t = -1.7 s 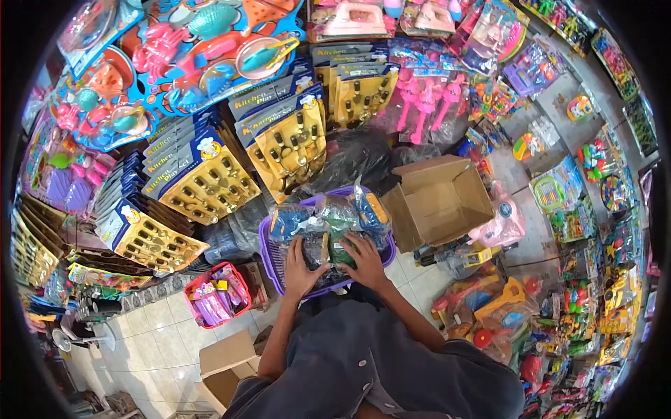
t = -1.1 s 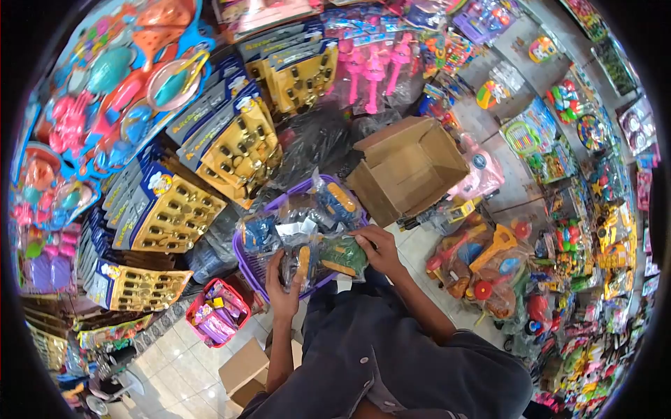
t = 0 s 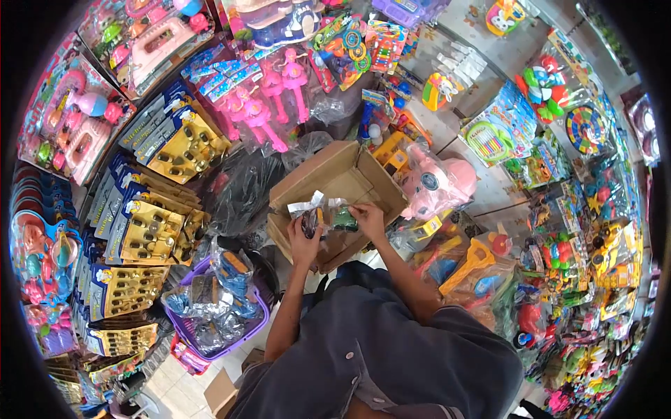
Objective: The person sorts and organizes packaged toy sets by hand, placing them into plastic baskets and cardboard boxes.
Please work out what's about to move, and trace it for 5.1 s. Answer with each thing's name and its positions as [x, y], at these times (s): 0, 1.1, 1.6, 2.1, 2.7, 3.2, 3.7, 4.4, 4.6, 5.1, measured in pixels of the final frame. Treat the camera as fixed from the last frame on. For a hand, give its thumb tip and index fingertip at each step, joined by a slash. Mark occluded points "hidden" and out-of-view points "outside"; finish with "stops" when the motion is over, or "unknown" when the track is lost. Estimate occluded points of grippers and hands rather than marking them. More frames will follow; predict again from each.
green toy in clear bag: [344, 217] [334, 203] stops
blue and orange toy in clear bag: [233, 266] [233, 266] [233, 266] [233, 266] [224, 277] [232, 271] [299, 239] [350, 200] [354, 192] [352, 189]
dark toy in clear bag: [204, 290] [204, 290] [204, 290] [204, 290] [206, 288] [207, 289] [235, 263] [321, 198] [320, 199] [316, 202]
left hand: [322, 227]/[300, 216] [333, 231]/[316, 224] [309, 241]/[303, 232] [250, 298]/[250, 285] [213, 296]/[197, 286] [211, 299]/[197, 291] [229, 274]/[219, 265] [323, 204]/[307, 202] [329, 205]/[313, 201] [329, 211]/[311, 197]
right hand: [351, 209]/[354, 205] [343, 225]/[344, 222] [317, 233]/[316, 230] [253, 267]/[252, 256] [217, 307]/[203, 292] [226, 301]/[221, 277] [308, 241]/[308, 237] [353, 200]/[357, 201] [354, 191]/[369, 188] [354, 191]/[363, 182]

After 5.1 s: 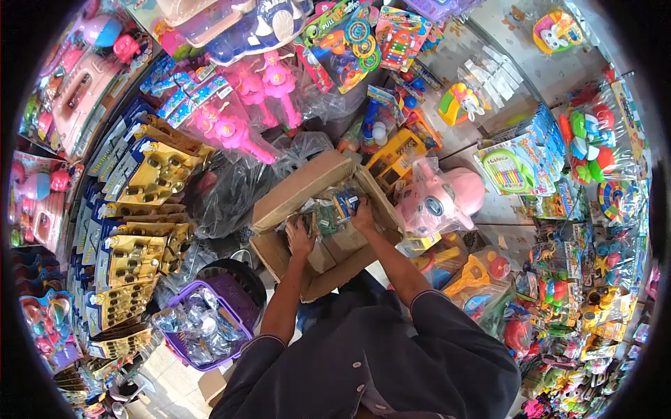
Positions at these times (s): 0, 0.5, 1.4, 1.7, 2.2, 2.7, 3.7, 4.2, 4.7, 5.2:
blue toy in clear bag: [167, 319] [167, 319] [167, 319] [167, 319] [167, 319] [168, 324] [167, 349] [220, 331] [297, 291] [317, 266]
blue and orange toy in clear bag: [232, 323] [232, 323] [232, 323] [232, 323] [219, 315] [218, 315] [221, 320] [275, 306] [326, 274] [347, 243]
left hand: [319, 233]/[300, 216] [319, 230]/[305, 224] [271, 296]/[275, 285] [220, 336]/[224, 324] [205, 347]/[195, 341] [184, 340]/[167, 337] [178, 354]/[158, 348] [234, 336]/[206, 319] [282, 276]/[282, 267] [305, 265]/[298, 255]
right hand: [349, 211]/[359, 200] [351, 214]/[363, 203] [290, 268]/[291, 260] [233, 301]/[231, 296] [211, 339]/[201, 318] [216, 336]/[200, 317] [215, 326]/[211, 321] [273, 305]/[263, 296] [322, 285]/[323, 273] [349, 240]/[353, 233]

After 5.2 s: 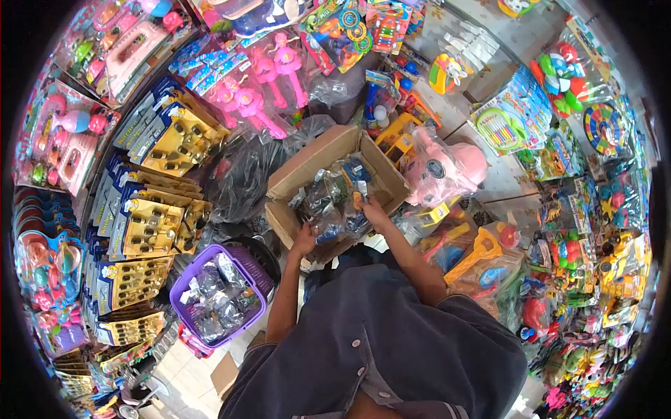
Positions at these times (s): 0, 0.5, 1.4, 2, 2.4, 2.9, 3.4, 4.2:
open cardboard box: [337, 194] [337, 194] [338, 193] [349, 189] stops
left hand: [317, 228]/[310, 221] [329, 243]/[318, 228] [306, 235]/[289, 219] [313, 236]/[302, 219] [274, 255]/[274, 246] [211, 300]/[212, 295] [205, 322]/[192, 320] [210, 328]/[192, 322]
right hand: [358, 201]/[361, 198] [351, 203]/[352, 195] [389, 196]/[392, 180] [379, 200]/[381, 187] [287, 237]/[285, 227] [227, 300]/[222, 292] [224, 302]/[230, 285] [228, 318]/[227, 300]

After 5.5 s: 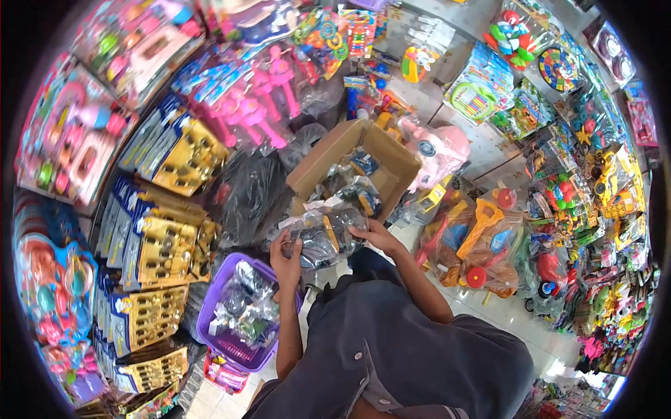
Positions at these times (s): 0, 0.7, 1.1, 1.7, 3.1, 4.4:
bunch of bagged black toys: [323, 235] [358, 189] [355, 198] [350, 191] [359, 188] [359, 188]
left hand: [299, 242]/[287, 231] [350, 207]/[344, 203] [353, 209]/[345, 207] [361, 201]/[347, 201] [221, 321]/[222, 314] [223, 331]/[219, 330]
right hand: [350, 228]/[347, 226] [383, 178]/[389, 162] [379, 184]/[384, 172] [360, 205]/[363, 195] [249, 299]/[248, 281] [258, 290]/[260, 279]

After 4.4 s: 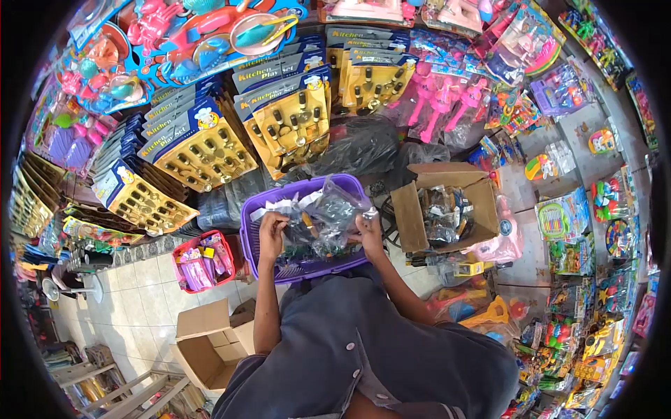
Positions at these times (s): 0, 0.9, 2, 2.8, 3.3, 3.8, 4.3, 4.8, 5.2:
bunch of bagged dark toys: [323, 218] [323, 224] [444, 215] [442, 216] [442, 212] [437, 208] [444, 204] stops
left hand: [285, 224]/[285, 220] [297, 233]/[290, 231] [438, 211]/[432, 198] [437, 216]/[430, 206] [427, 218]/[419, 200] [442, 216]/[412, 206] [442, 207]/[419, 193] [441, 197]/[439, 187] [436, 208]/[436, 198]
right hand: [358, 216]/[360, 211] [348, 242]/[354, 225] [464, 236]/[464, 225] [467, 226]/[469, 222] [457, 218]/[457, 206] [446, 211]/[447, 211] [463, 210]/[464, 205] [454, 213]/[451, 205] [450, 216]/[460, 198]

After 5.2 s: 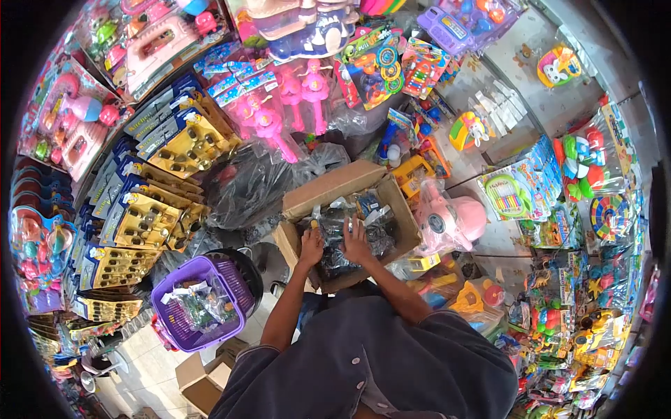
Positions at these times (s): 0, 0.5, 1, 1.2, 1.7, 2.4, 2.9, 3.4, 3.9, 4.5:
left hand: [321, 240]/[318, 227] [301, 246]/[301, 236] [209, 295]/[216, 289] [180, 302]/[185, 296] [177, 321]/[178, 317] [189, 327]/[189, 322] [203, 317]/[188, 314] [204, 316]/[189, 314] [186, 321]/[185, 318] [187, 324]/[182, 310]
right hand: [342, 244]/[348, 219] [320, 247]/[325, 223] [237, 274]/[234, 250] [216, 287]/[209, 265] [213, 327]/[209, 311] [222, 318]/[212, 301] [233, 318]/[221, 294] [230, 313]/[220, 299] [208, 311]/[219, 301] [213, 304]/[217, 297]

